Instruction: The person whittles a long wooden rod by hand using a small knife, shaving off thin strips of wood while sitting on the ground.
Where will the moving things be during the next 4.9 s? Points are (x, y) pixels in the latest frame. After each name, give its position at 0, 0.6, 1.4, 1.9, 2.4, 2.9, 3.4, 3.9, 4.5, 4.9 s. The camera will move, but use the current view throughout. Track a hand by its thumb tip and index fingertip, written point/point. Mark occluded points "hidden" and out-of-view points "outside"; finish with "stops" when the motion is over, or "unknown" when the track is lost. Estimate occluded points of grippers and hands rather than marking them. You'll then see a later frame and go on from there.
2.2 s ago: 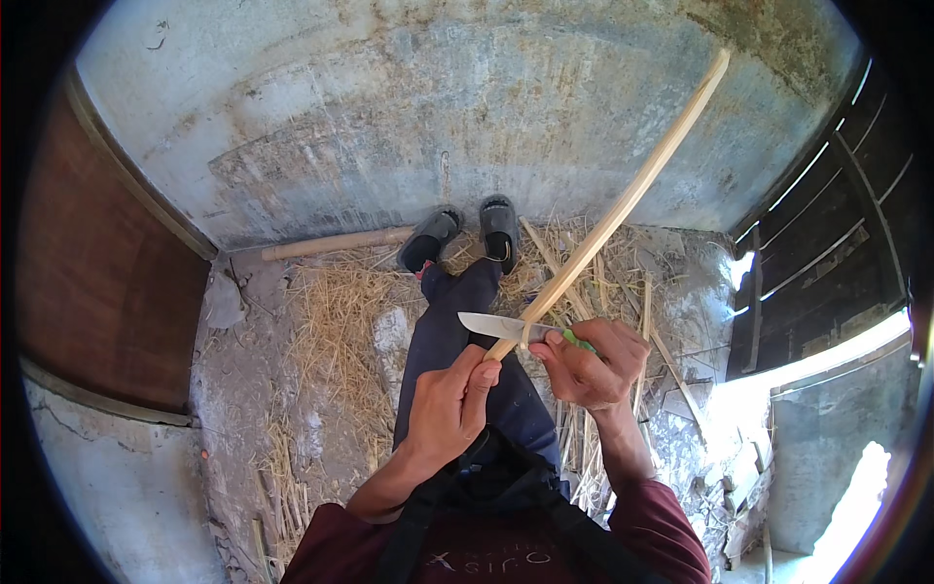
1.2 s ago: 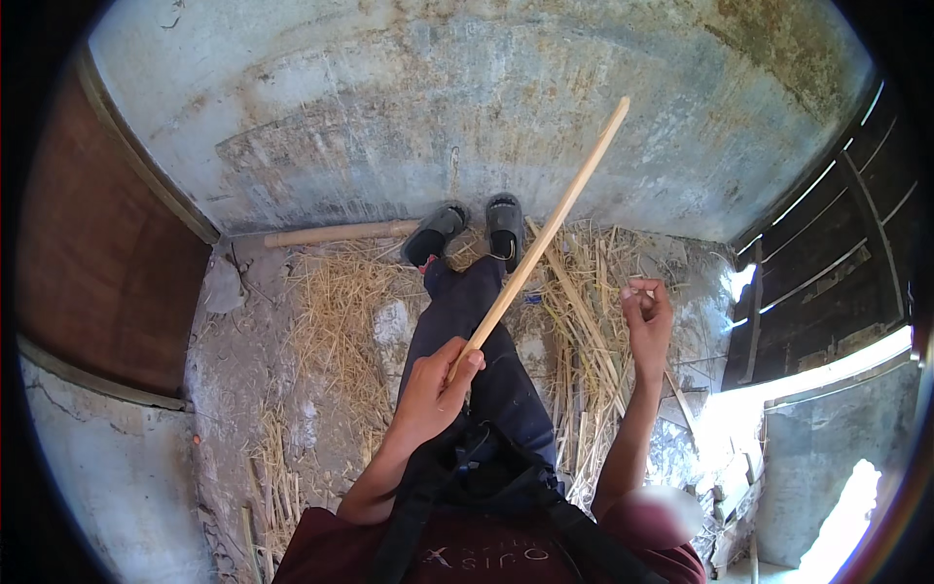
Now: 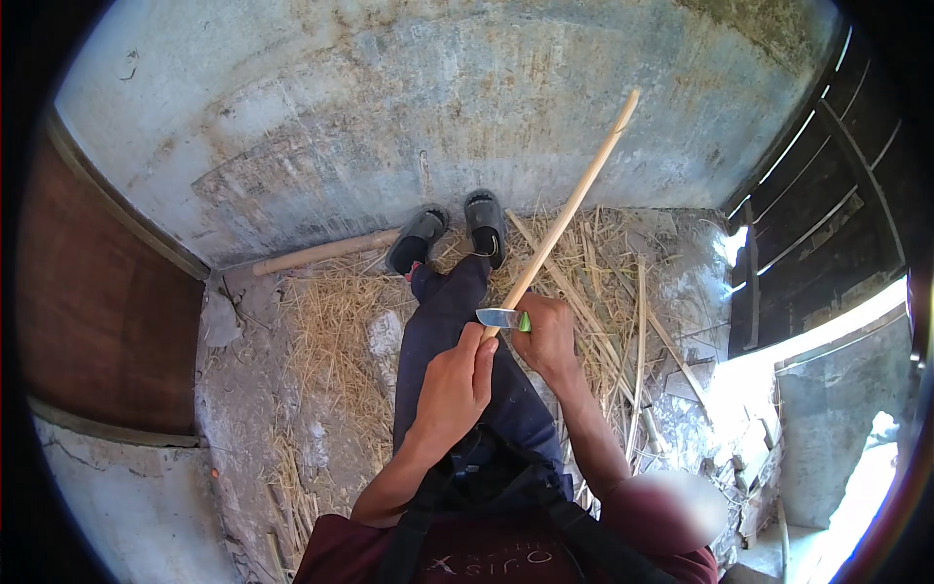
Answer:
long pale wooden rod: (552, 238) (530, 268) (518, 265) (527, 281) (530, 280) (491, 311) (509, 288) (532, 254) (540, 246) (530, 244)
small knife with green handle: (514, 320) (505, 313) (511, 297) (533, 289) (565, 246) (614, 261) (595, 341) (610, 287) (513, 345) (482, 367)
left hand: (492, 344)/(489, 336) (500, 328)/(493, 335) (490, 330)/(481, 334) (483, 346)/(476, 352) (477, 362)/(467, 365) (437, 390)/(429, 394) (453, 370)/(454, 380) (460, 359)/(464, 384) (474, 366)/(488, 367) (478, 374)/(489, 362)
right hand: (518, 322)/(512, 310) (513, 326)/(510, 316) (521, 305)/(523, 301) (539, 294)/(539, 292) (562, 260)/(556, 248) (606, 269)/(610, 271) (588, 343)/(596, 333) (604, 294)/(614, 283) (509, 371)/(523, 355) (490, 391)/(497, 379)

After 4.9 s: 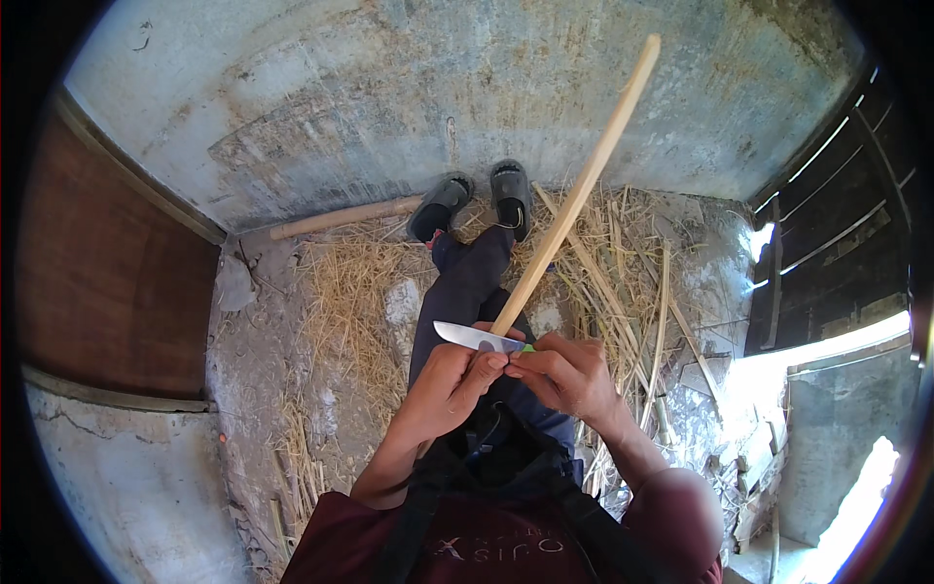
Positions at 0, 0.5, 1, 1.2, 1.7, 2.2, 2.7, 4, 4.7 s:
long pale wooden rod: (566, 218) (567, 219) (575, 219) (576, 222) (588, 239) (585, 254) (588, 247) (547, 261) (506, 264)
small knife with green handle: (506, 345) (505, 347) (513, 343) (510, 345) (512, 344) (513, 338) (519, 336) (618, 225) (713, 213)
left hand: (502, 352)/(514, 339) (502, 355)/(519, 341) (498, 353)/(513, 344) (498, 353)/(515, 329) (502, 354)/(505, 349) (501, 345)/(491, 358) (498, 353)/(497, 339) (479, 352)/(474, 357) (443, 362)/(444, 372)
right hand: (513, 371)/(522, 359) (511, 375)/(523, 360) (513, 368)/(531, 357) (510, 371)/(531, 361) (510, 370)/(533, 358) (512, 358)/(532, 356) (518, 354)/(545, 349) (616, 244)/(632, 255) (698, 208)/(704, 215)

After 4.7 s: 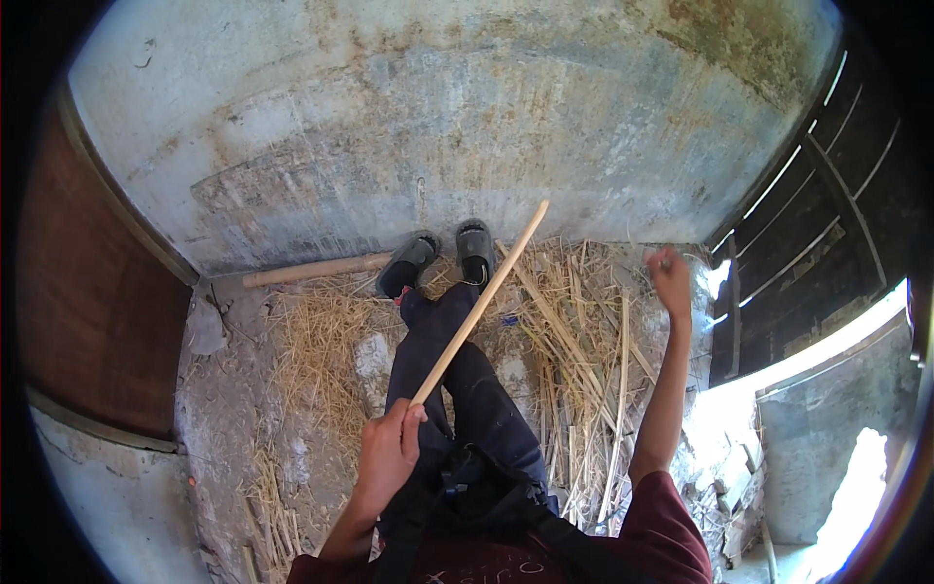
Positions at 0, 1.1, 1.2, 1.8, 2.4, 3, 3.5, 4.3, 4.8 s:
long pale wooden rod: (473, 318) (540, 276) (538, 275) (538, 273) (540, 276) (551, 294) (541, 283) (552, 282) (560, 287)
small knife with green handle: (663, 258) (476, 376) (476, 377) (476, 387) stops
left hand: (418, 407)/(419, 416) (467, 389)/(473, 387) (467, 390)/(474, 388) (471, 393)/(486, 382) (473, 399)/(485, 407) (476, 397)/(479, 407) (472, 395)/(484, 408) (475, 403)/(493, 396) (476, 398)/(484, 405)
right hand: (648, 256)/(654, 262) (480, 393)/(496, 387) (479, 395)/(493, 388) (481, 405)/(494, 398) (486, 409)/(490, 401) (485, 406)/(495, 400) (480, 408)/(496, 401) (487, 411)/(494, 406) (486, 404)/(494, 402)

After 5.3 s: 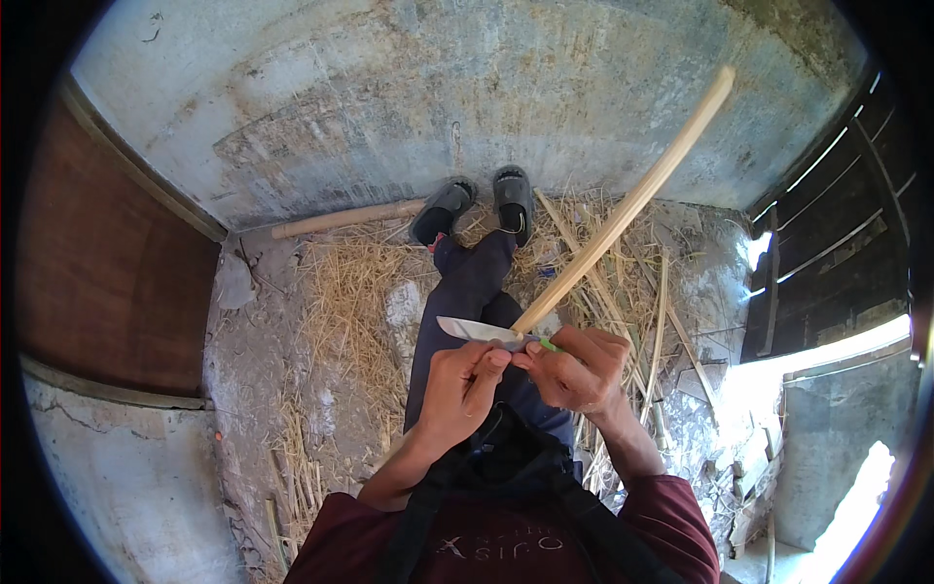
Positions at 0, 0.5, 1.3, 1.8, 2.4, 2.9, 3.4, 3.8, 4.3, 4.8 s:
long pale wooden rod: (606, 237) (612, 241) (602, 261) (565, 279) (550, 244) (572, 235) (568, 227) (586, 225) (597, 240) (605, 249)
small knife with green handle: (517, 340) (521, 343) (557, 320) (699, 221) (605, 272) (517, 340) stops
left hand: (508, 351)/(514, 358) (505, 356)/(505, 364) (498, 363)/(495, 370) (470, 375)/(468, 388) (476, 349)/(489, 362) (509, 359)/(513, 350) (500, 354)/(507, 353) (500, 352)/(506, 362) stops
right hand: (516, 356)/(535, 353) (522, 356)/(537, 346) (558, 331)/(583, 335) (682, 232)/(687, 253) (607, 290)/(623, 288) (517, 359)/(533, 350) stops

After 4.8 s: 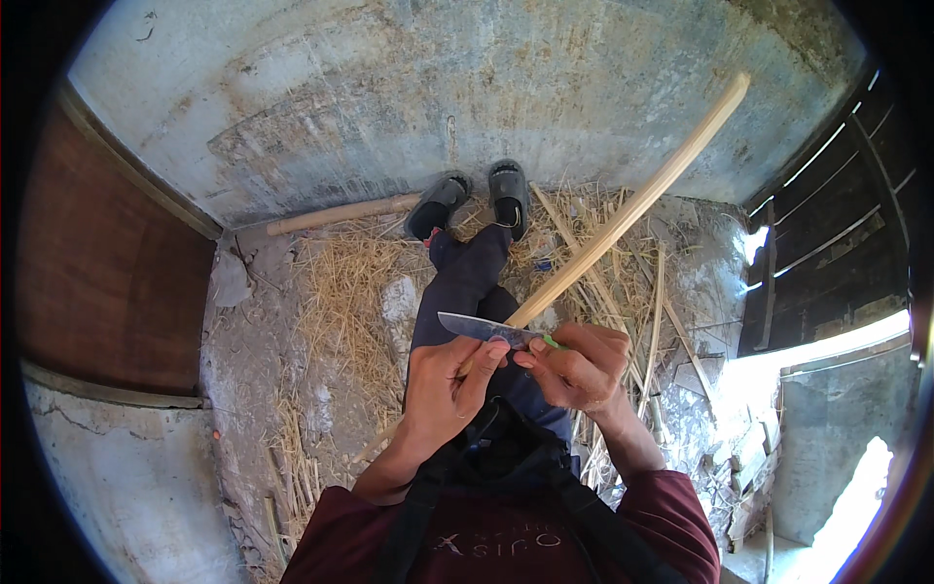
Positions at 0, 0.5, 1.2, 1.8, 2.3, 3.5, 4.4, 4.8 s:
long pale wooden rod: (601, 242) (582, 214) (601, 240) (604, 237) (602, 241) (577, 252) (548, 259) (568, 278)
small knife with green handle: (518, 337) (510, 340) (513, 336) (512, 339) (517, 331) (566, 294) (650, 236) (645, 239)
left hand: (500, 345)/(497, 352) (497, 347)/(497, 370) (501, 345)/(496, 345) (501, 344)/(493, 368) (509, 346)/(504, 345) (484, 355)/(490, 354) (466, 359)/(480, 370) (490, 368)/(494, 366)
right hand: (515, 358)/(536, 347) (507, 361)/(532, 354) (511, 357)/(531, 347) (510, 360)/(534, 352) (512, 352)/(533, 342) (561, 306)/(591, 312) (633, 232)/(629, 214) (596, 248)/(591, 237)

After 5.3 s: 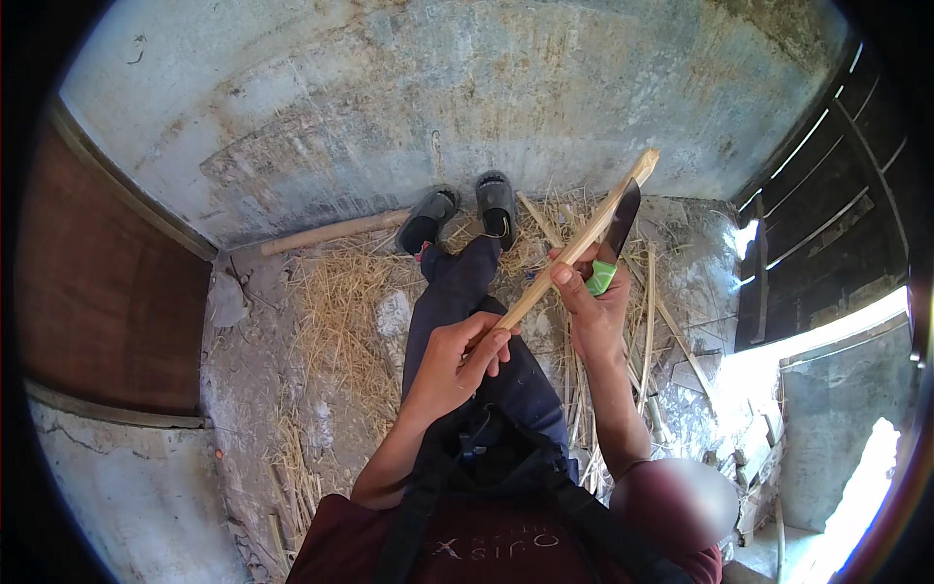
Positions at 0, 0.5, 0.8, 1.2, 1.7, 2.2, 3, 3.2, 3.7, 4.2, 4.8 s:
long pale wooden rod: (563, 263) (555, 248) (568, 251) (557, 257) (569, 264) (578, 266) (559, 274) (559, 276) (510, 305) (515, 274) (538, 252)
small knife with green handle: (609, 254) (540, 313) (522, 326) (521, 324) (516, 328) (524, 332) (536, 313) (536, 315) (696, 199) (620, 265) (510, 331)
left hand: (502, 333)/(513, 331) (503, 331)/(517, 332) (503, 339)/(512, 337) (497, 341)/(503, 340) (501, 347)/(509, 342) (508, 353)/(509, 337) (500, 352)/(495, 356) (496, 351)/(490, 365) (455, 374)/(452, 391) (466, 345)/(477, 357) (485, 344)/(498, 357)
right hand: (553, 268)/(561, 250) (531, 334)/(556, 311) (520, 344)/(537, 334) (516, 346)/(537, 338) (510, 352)/(538, 343) (514, 349)/(547, 346) (526, 332)/(550, 329) (531, 325)/(558, 327) (690, 202)/(691, 225) (615, 272)/(625, 274) (499, 356)/(528, 344)

